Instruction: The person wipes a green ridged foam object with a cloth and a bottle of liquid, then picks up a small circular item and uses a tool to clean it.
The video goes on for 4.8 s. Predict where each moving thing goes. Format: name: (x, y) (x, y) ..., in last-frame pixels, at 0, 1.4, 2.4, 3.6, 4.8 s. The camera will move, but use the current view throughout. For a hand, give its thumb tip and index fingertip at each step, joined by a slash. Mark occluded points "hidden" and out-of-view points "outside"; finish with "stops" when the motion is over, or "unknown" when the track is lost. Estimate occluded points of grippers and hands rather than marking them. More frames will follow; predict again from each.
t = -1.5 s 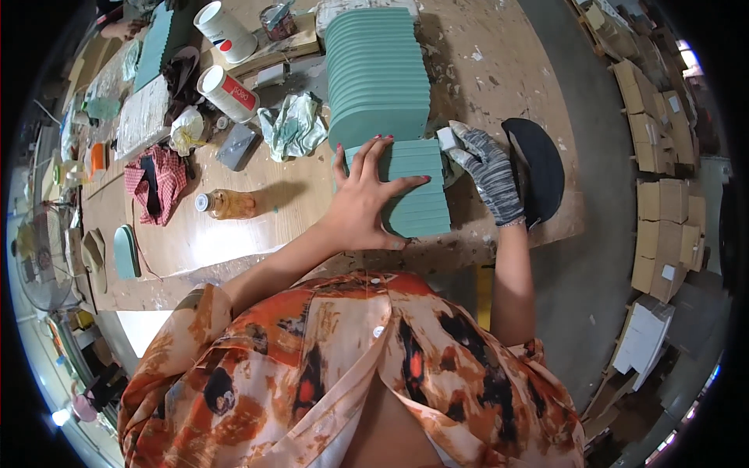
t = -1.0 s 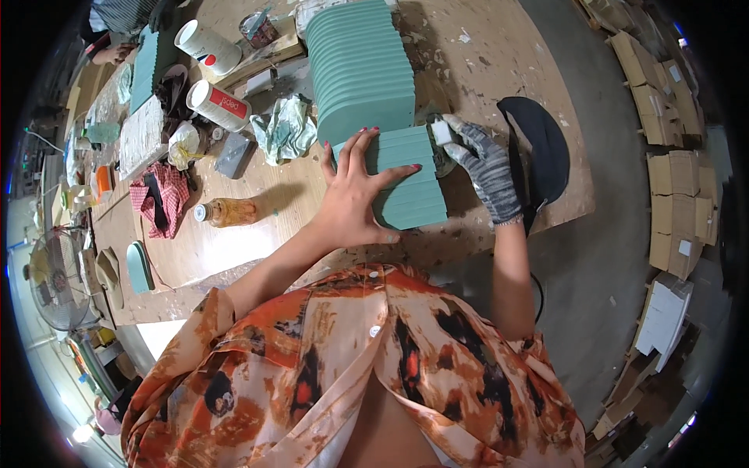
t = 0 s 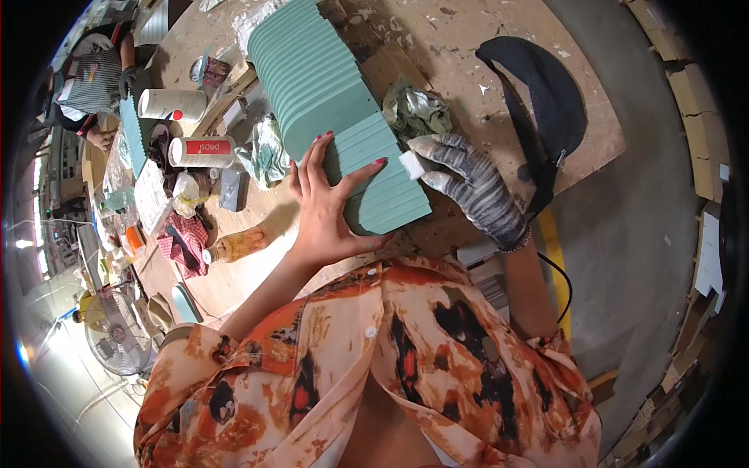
small white sanding block: (412, 165) (429, 189) (440, 224) (337, 2) (380, 50)
left hand: (381, 237)/(380, 168) (382, 242)/(384, 173) (385, 241)/(385, 172) (345, 100)/(301, 57) unknown
right hand: (431, 177)/(419, 148) (422, 200)/(429, 164) (457, 241)/(447, 223) (355, 12)/outside (399, 67)/(391, 45)

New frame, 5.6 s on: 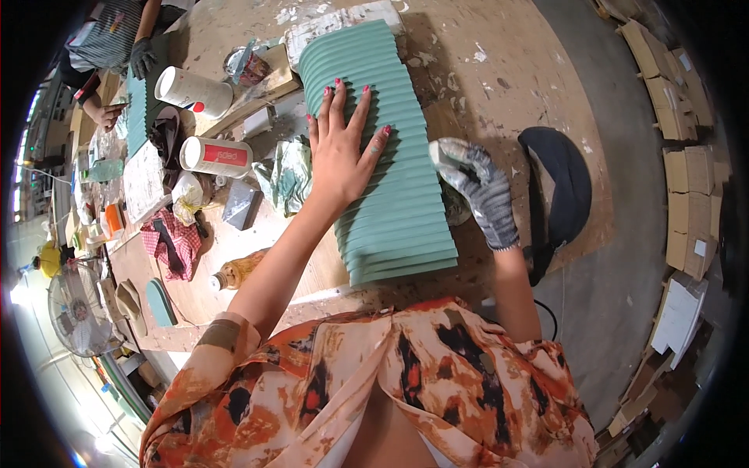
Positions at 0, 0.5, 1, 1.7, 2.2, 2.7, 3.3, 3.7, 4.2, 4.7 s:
small white sanding block: (435, 152) (398, 15) (408, 31) (408, 52) (416, 78) (424, 102) (421, 118) (418, 129) (466, 224) (446, 130)
right hand: (447, 174)/(447, 151) (405, 26)/(401, 12) (411, 42)/(409, 29) (420, 64)/(412, 48) (434, 86)/(424, 67) (436, 114)/(431, 94) (439, 137)/(435, 117) (438, 152)/(434, 134) (477, 252)/(474, 222) (436, 158)/(439, 140)

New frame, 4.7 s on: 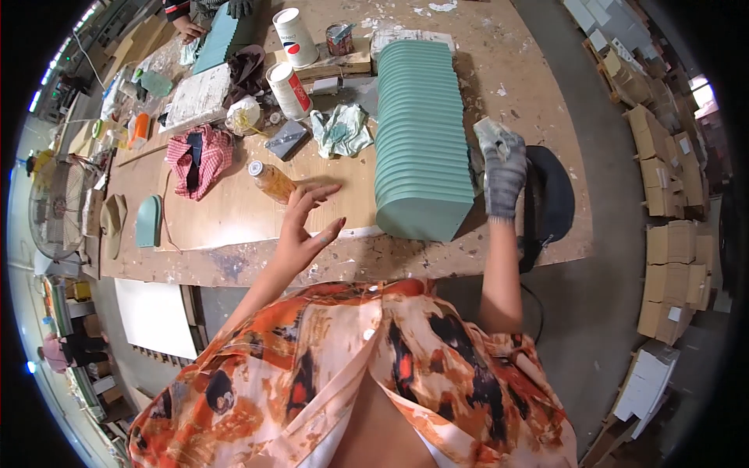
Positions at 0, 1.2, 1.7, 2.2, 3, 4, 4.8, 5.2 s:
small white sanding block: (483, 130) (315, 156) (287, 139) (278, 136) stops
green-stained wiping cloth: (476, 167) hidden hidden hidden (454, 97) (467, 70) (466, 63) (403, 64)
green ridged foam stack: (423, 138) (423, 138) (423, 138) (423, 138) (426, 134) (420, 123) stops
left hand: (345, 225)/(339, 190) (308, 165)/(298, 145) (287, 152)/(282, 135) (245, 138)/(246, 126) (420, 221)/(380, 148) (422, 225)/(383, 154) (422, 226)/(386, 159) (422, 227)/(386, 159)
right hand: (477, 140)/(481, 129) (335, 159)/(333, 134) (303, 177)/(311, 145) (474, 164)/(469, 161) (437, 105)/(438, 91) (459, 70)/(459, 69) (452, 71)/(454, 61) (387, 79)/(385, 68)

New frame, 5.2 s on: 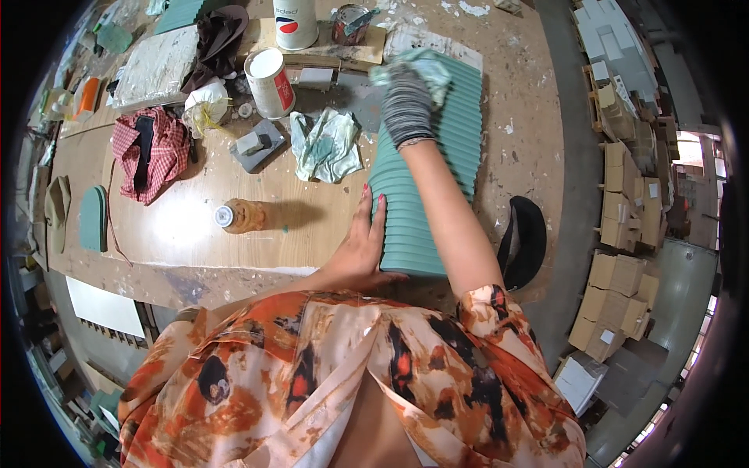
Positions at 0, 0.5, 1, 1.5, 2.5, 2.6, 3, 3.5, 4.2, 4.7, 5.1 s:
green-stained wiping cloth: (419, 73) (449, 67) (444, 59) (443, 53) (482, 153) (491, 177) (395, 175) (423, 227) (397, 287) (464, 255) (460, 243)
right hand: (394, 85)/(395, 68) (445, 82)/(450, 65) (426, 65)/(445, 50) (439, 70)/(438, 53) (465, 167)/(467, 150) (486, 166)/(480, 159) (384, 174)/(385, 149) (431, 191)/(431, 169) (405, 240)/(404, 221) (464, 230)/(464, 221) (463, 229)/(465, 214)

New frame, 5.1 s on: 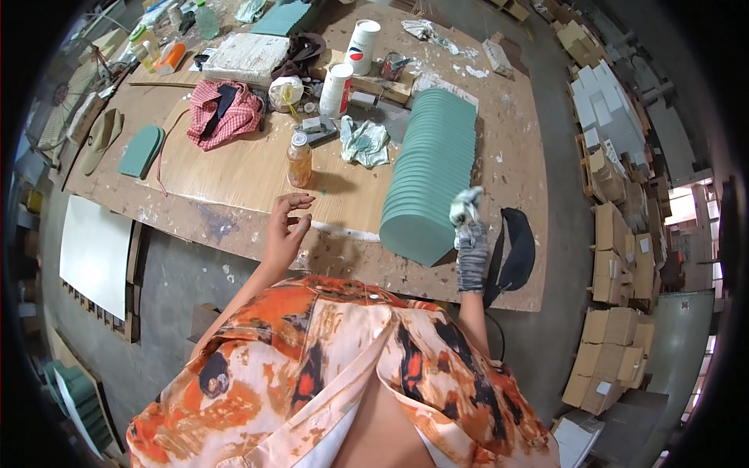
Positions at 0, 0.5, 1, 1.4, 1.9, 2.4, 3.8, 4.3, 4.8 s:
green-stained wiping cloth: (466, 208) (471, 235) (475, 225) hidden hidden hidden hidden hidden hidden
small round cap with green paste: hidden hidden hidden hidden hidden (388, 79) (409, 180) stops
thin metal scraper tool: (401, 62) (401, 62) (401, 62) (401, 62) (432, 50) (417, 43) (456, 137) (452, 146) (442, 143)
small red tin can: (392, 67) (392, 67) (392, 67) (392, 67) (392, 67) (410, 51) (424, 63) stops
left hand: (308, 215)/(311, 199) (308, 212)/(307, 197) (316, 142)/(318, 124) (399, 109)/(389, 90) (391, 96)/(372, 81) (398, 92)/(381, 79) (411, 192)/(407, 173) stops
right hand: (465, 229)/(467, 220) (477, 216)/(476, 207) (477, 133)/(476, 123) (415, 71)/(421, 83) (408, 54)/(415, 54) (408, 58)/(412, 51) (458, 171)/(453, 163) (447, 180)/(443, 173) (447, 180)/(441, 175)

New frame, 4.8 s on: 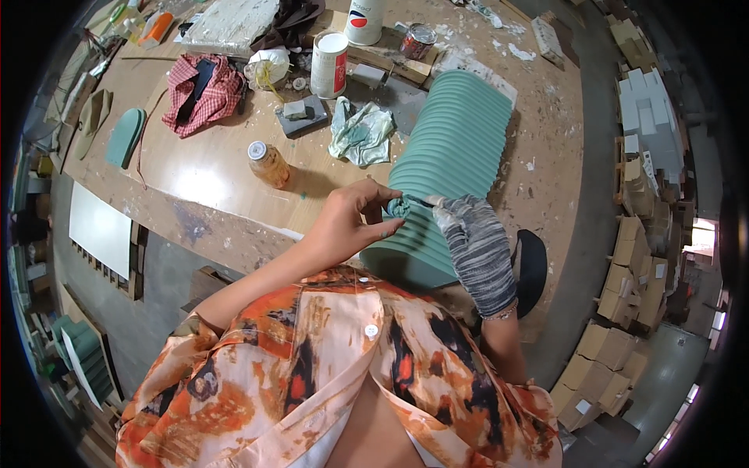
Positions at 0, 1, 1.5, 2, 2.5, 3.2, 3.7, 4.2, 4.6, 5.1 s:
small round cap with green paste: (397, 208) (409, 219) (409, 225) (405, 223) (412, 223) (402, 225) stops
thin metal scraper tool: (421, 201) (433, 215) (437, 234) (434, 241) (443, 242) (425, 242) (430, 236) (431, 245) (437, 243) (441, 243)
left hand: (399, 224)/(398, 197) (398, 231)/(411, 207) (404, 243)/(414, 212) (399, 237)/(411, 207) (403, 240)/(410, 211) (394, 239)/(407, 214) (392, 238)/(405, 209) (396, 238)/(409, 208) stops
right hand: (443, 215)/(437, 204) (450, 222)/(441, 219) (452, 233)/(445, 222) (446, 241)/(442, 227) (447, 242)/(440, 227) (440, 247)/(435, 226) (438, 243)/(435, 223) (440, 249)/(441, 237) (446, 247)/(444, 229) (444, 241)/(443, 227)

